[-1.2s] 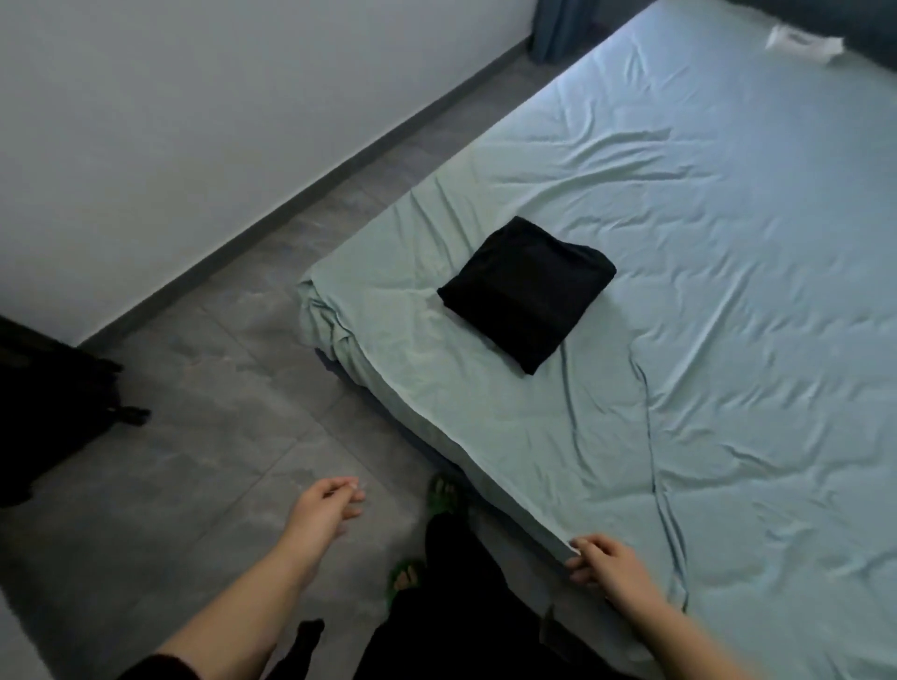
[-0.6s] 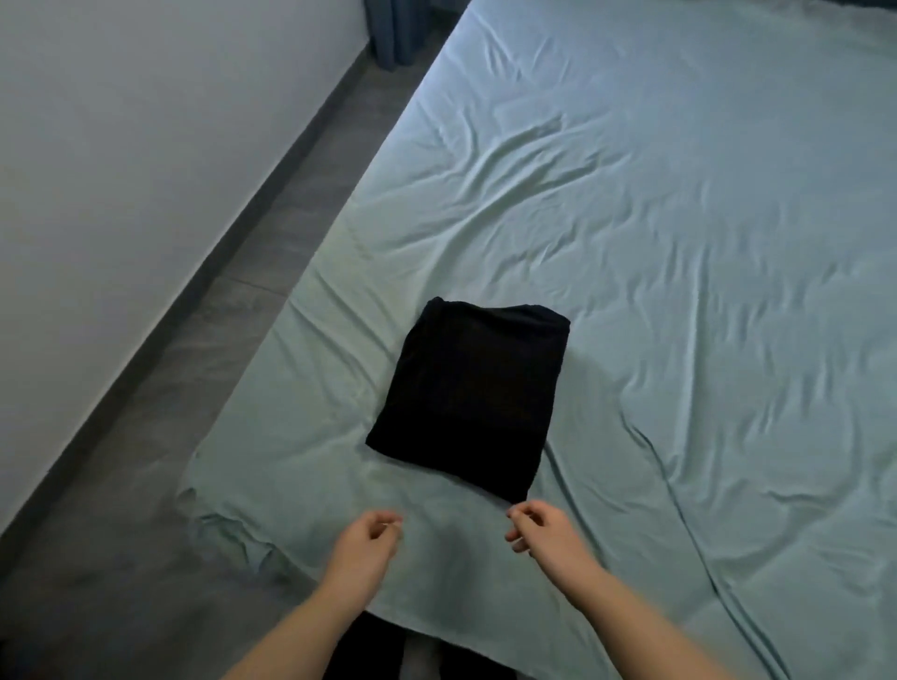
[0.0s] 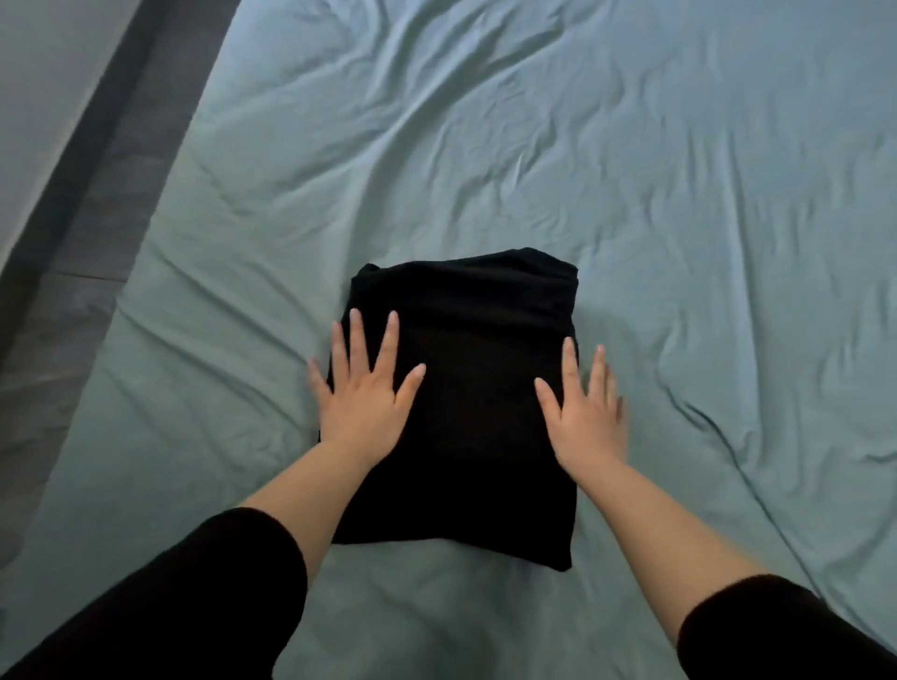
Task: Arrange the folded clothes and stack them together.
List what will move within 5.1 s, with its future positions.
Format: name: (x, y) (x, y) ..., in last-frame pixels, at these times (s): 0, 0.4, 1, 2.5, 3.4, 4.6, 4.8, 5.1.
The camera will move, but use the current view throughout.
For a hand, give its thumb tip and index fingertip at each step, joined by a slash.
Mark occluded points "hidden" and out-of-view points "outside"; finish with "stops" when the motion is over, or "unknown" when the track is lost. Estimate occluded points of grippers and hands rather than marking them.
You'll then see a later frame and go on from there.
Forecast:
folded black garment: (460, 407) (456, 415) outside hidden hidden outside outside outside
left hand: (420, 369)/(391, 317) (403, 377)/(379, 384) outside unknown
right hand: (538, 382)/(577, 342) (519, 397)/(527, 414) outside unknown

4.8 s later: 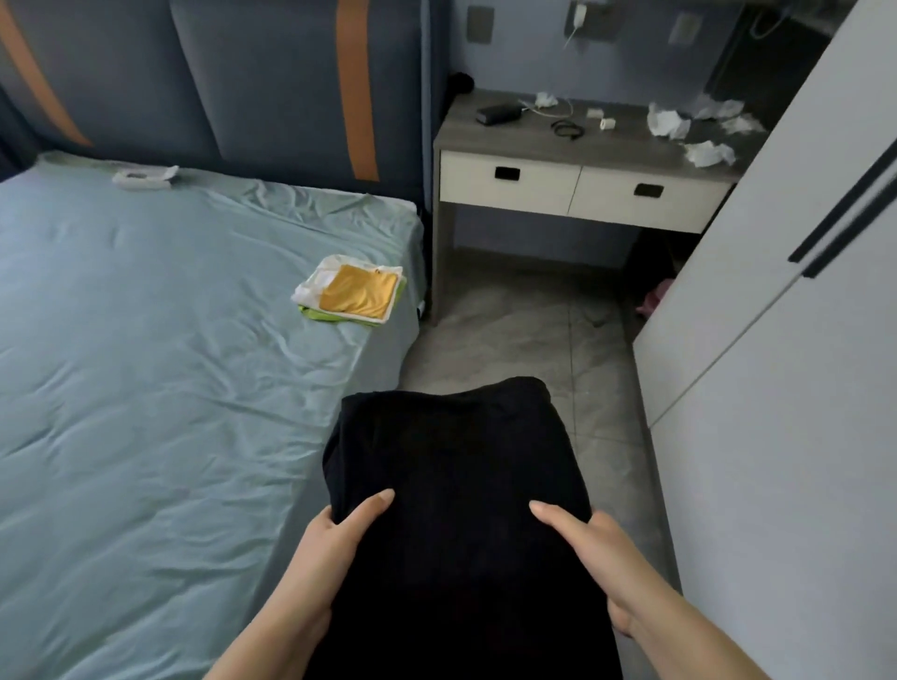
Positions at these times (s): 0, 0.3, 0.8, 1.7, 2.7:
folded black garment: (458, 544) (451, 370) (414, 260) (344, 246) (356, 267)
left hand: (394, 495)/(388, 499) (399, 334)/(395, 351) (370, 252)/(367, 268) (312, 247)/(313, 269) (346, 277)/(324, 305)
right hand: (528, 505)/(535, 509) (507, 338)/(524, 352) (437, 233)/(439, 245) (350, 226)/(348, 229) (369, 249)/(368, 239)

